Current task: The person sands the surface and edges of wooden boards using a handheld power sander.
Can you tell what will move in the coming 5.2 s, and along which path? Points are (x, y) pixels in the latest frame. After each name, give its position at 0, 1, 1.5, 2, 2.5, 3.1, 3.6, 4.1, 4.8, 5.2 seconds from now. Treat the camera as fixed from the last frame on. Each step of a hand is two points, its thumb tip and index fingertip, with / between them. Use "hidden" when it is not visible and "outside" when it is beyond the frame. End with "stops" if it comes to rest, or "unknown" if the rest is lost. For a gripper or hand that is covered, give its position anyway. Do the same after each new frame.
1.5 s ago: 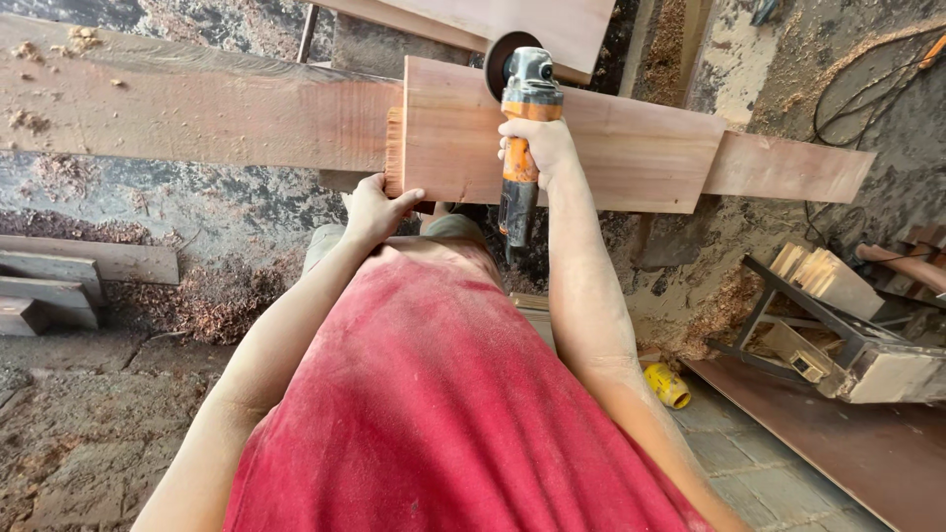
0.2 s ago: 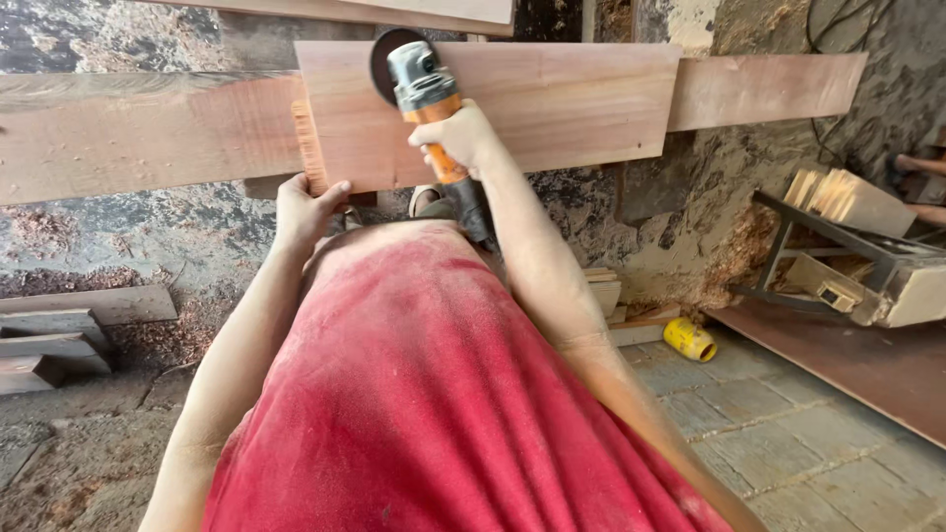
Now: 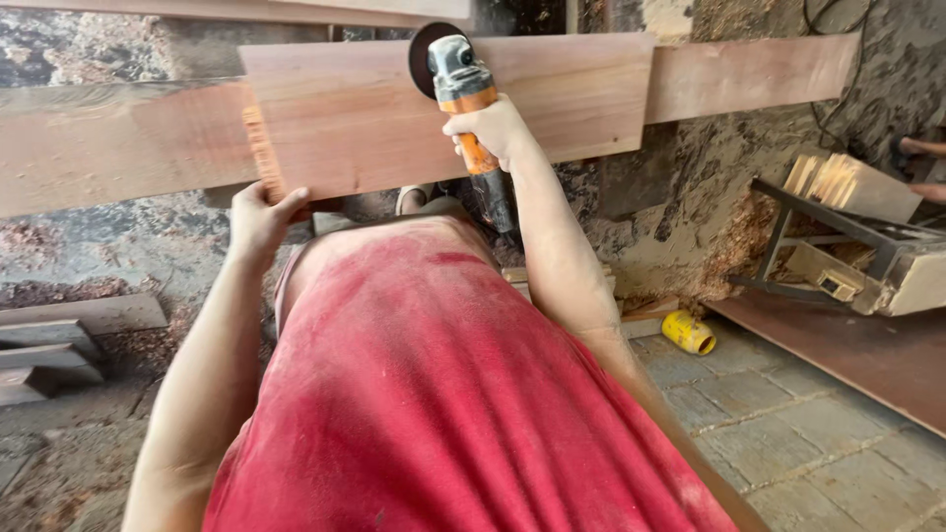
orange and grey handheld power sander: (471, 114) (640, 103) (515, 97) (520, 117) (661, 131) (534, 131) (405, 141) (382, 147) (632, 108) (495, 125)
left hand: (304, 191)/(300, 186) (305, 197)/(289, 194) (299, 189)/(282, 183) (292, 198)/(276, 194) (306, 196)/(291, 194) (310, 181)/(297, 170) (271, 176)/(283, 178) (377, 207)/(411, 216) (618, 126)/(608, 151) (491, 160)/(503, 162)
right hand: (447, 129)/(452, 121) (621, 105)/(619, 101) (492, 110)/(494, 100) (502, 138)/(504, 127) (647, 125)/(642, 123) (513, 131)/(514, 123) (379, 156)/(384, 142) (365, 173)/(366, 163) (612, 113)/(610, 104) (501, 145)/(505, 132)

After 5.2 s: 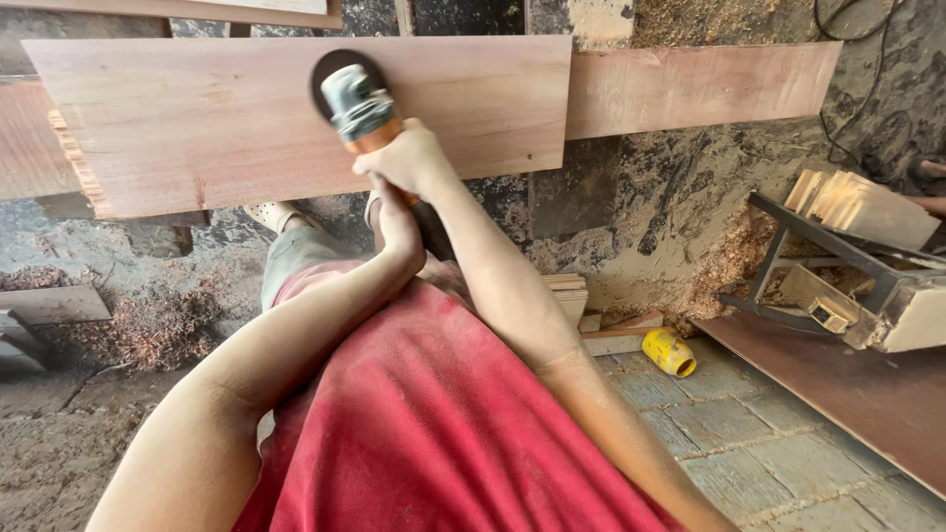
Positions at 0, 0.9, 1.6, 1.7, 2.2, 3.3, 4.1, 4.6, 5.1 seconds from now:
orange and grey handheld power sander: (377, 142) (516, 140) (322, 121) (286, 118) (196, 141) (225, 168) (368, 212) (568, 197) (506, 194)
left hand: (380, 179)/(411, 179) (505, 162)/(525, 188) (315, 148)/(370, 170) (283, 146)/(342, 169) (204, 170)/(272, 174) (227, 194)/(294, 201) (375, 244)/(407, 240) (557, 210)/(561, 236) (493, 212)/(507, 241)
right hand: (366, 168)/(376, 153) (488, 149)/(491, 138) (278, 137)/(286, 123) (242, 135)/(251, 122) (147, 166)/(158, 159) (171, 195)/(181, 186) (327, 240)/(336, 220) (543, 200)/(545, 192) (481, 199)/(486, 195)

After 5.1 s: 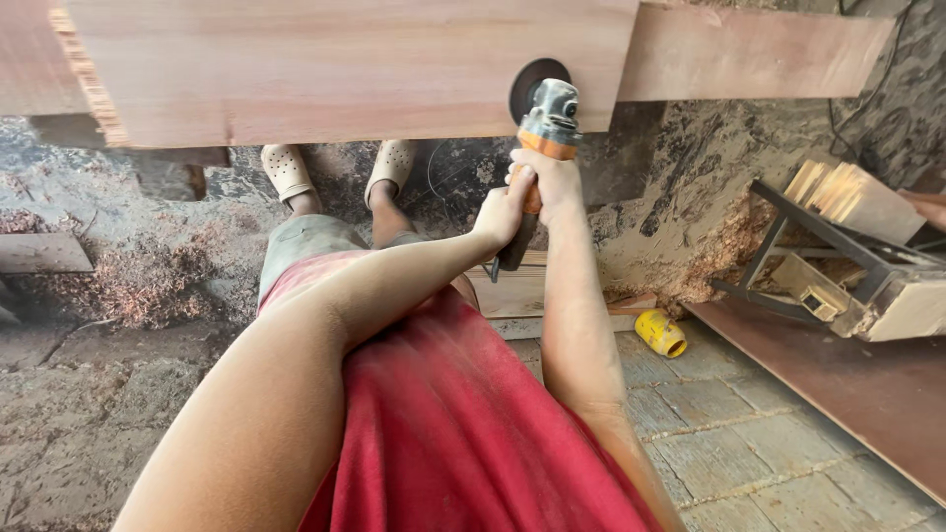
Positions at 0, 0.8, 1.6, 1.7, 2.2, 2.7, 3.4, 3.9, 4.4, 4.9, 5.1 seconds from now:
orange and grey handheld power sander: (542, 152) (315, 131) (267, 164) (251, 164) (432, 172) (401, 136) (285, 125) (242, 146) (584, 187) (575, 183) (540, 176)
left hand: (527, 172)/(533, 205) (314, 162)/(358, 176) (278, 191)/(320, 198) (264, 198)/(309, 195) (426, 208)/(435, 201) (379, 153)/(401, 195) (272, 154)/(325, 179) (247, 191)/(299, 174) (564, 198)/(566, 230) (555, 196)/(561, 224) (520, 191)/(531, 216)
right hand: (518, 154)/(522, 151) (259, 147)/(269, 134) (203, 191)/(214, 172) (203, 193)/(232, 170) (386, 189)/(396, 170) (363, 132)/(373, 132) (230, 141)/(242, 128) (201, 188)/(236, 162) (562, 189)/(564, 181) (555, 181)/(558, 178) (518, 176)/(522, 166)

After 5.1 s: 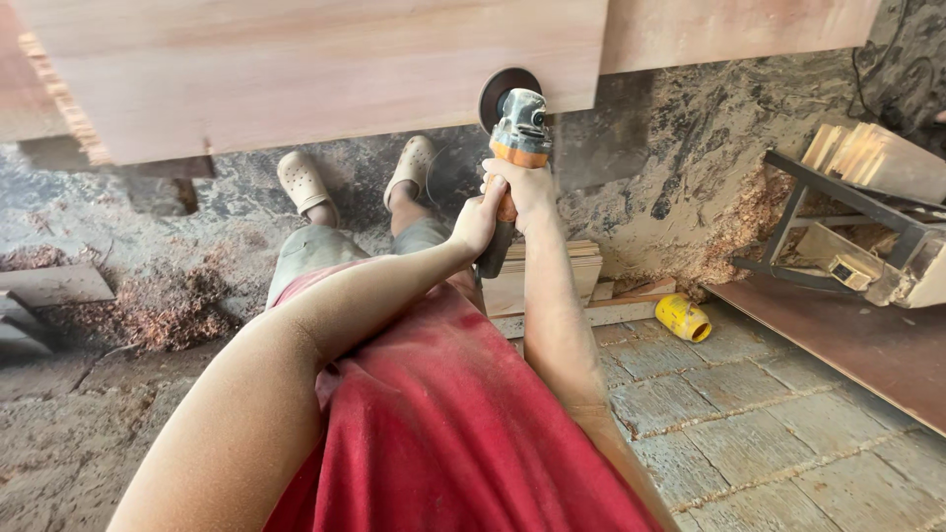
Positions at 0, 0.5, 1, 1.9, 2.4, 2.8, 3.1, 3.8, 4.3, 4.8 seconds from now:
orange and grey handheld power sander: (516, 163) (367, 180) (297, 173) (573, 147) (450, 133) (563, 85) (537, 79) (356, 96) (607, 66) (558, 126)
left hand: (499, 181)/(515, 206) (357, 205)/(389, 210) (298, 209)/(335, 202) (555, 162)/(556, 196) (435, 165)/(461, 165) (542, 102)/(553, 145) (521, 95)/(524, 140) (359, 137)/(401, 135) (584, 81)/(585, 120) (544, 148)/(551, 175)
right hand: (490, 163)/(495, 154) (318, 195)/(329, 184) (264, 202)/(284, 179) (551, 144)/(553, 141) (429, 147)/(435, 125) (530, 93)/(533, 88) (508, 78)/(513, 72) (343, 128)/(356, 111) (585, 64)/(585, 67) (533, 128)/(537, 125)

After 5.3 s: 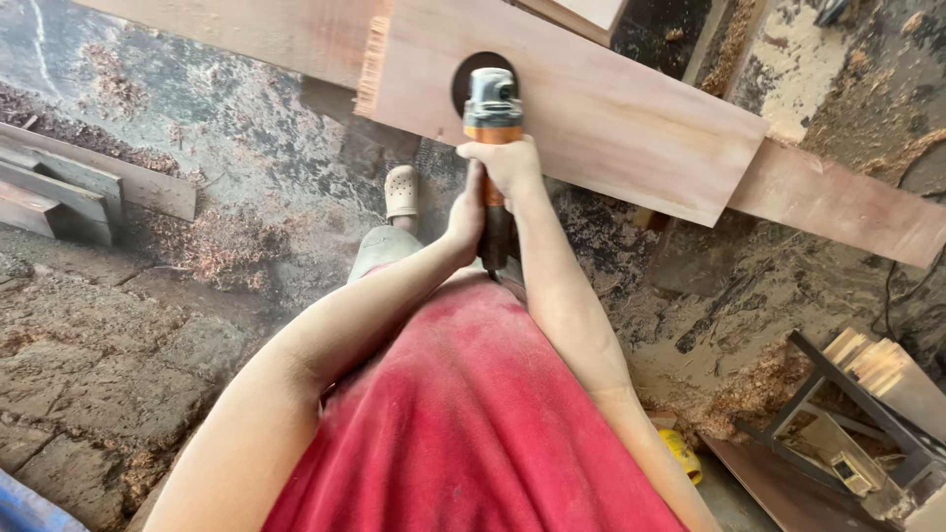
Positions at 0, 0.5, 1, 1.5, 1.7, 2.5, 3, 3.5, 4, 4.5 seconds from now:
orange and grey handheld power sander: (495, 143) (467, 104) (715, 272) (764, 315) (785, 325) (853, 249) (763, 193) (585, 148) (469, 128) (528, 167)
wide wooden board with grooved edges: (569, 103) (569, 103) (586, 125) (602, 127) (615, 110) (589, 128) (565, 127) (576, 122) (582, 115) (585, 133)
left hand: (477, 165)/(504, 187) (403, 153)/(428, 190) (560, 94)/(560, 26) (589, 102)/(563, 76) (595, 89)/(568, 64) (412, 94)/(380, 73) (388, 79)/(381, 57) (411, 90)/(412, 61) (421, 86)/(415, 79) (397, 95)/(409, 72)
right hand: (465, 148)/(473, 138) (431, 125)/(441, 111) (695, 261)/(706, 251) (747, 305)/(756, 291) (768, 319)/(775, 302) (830, 247)/(841, 226) (732, 198)/(740, 180) (553, 157)/(564, 141) (436, 145)/(449, 127) (492, 188)/(505, 174)

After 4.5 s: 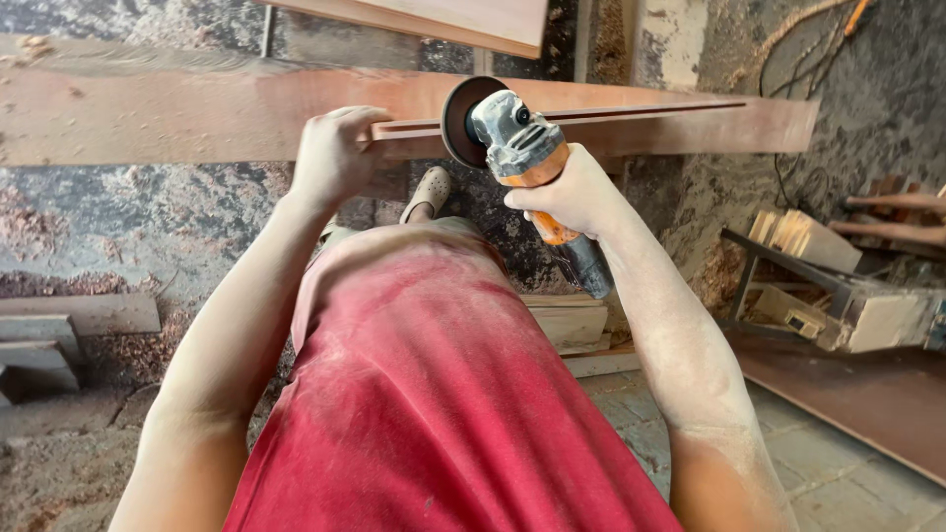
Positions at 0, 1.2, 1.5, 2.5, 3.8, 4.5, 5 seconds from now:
orange and grey handheld power sander: (537, 174) (792, 155) (776, 141) (647, 185) (671, 246) (726, 263) (720, 186)
wide wooden board with grooved edges: (569, 130) (542, 131) (563, 126) (586, 110) (551, 115) (636, 116) (569, 100)
left hand: (378, 139)/(387, 114) (336, 156)/(331, 149) (378, 148)/(371, 137) (394, 133)/(390, 103) (493, 178)/(527, 142) (519, 150)/(570, 138) (341, 99)/(339, 72)
right hand: (510, 202)/(514, 185) (770, 157)/(768, 144) (753, 146)/(751, 133) (619, 204)/(623, 183) (650, 252)/(653, 235) (708, 262)/(715, 241) (699, 187)/(701, 171)

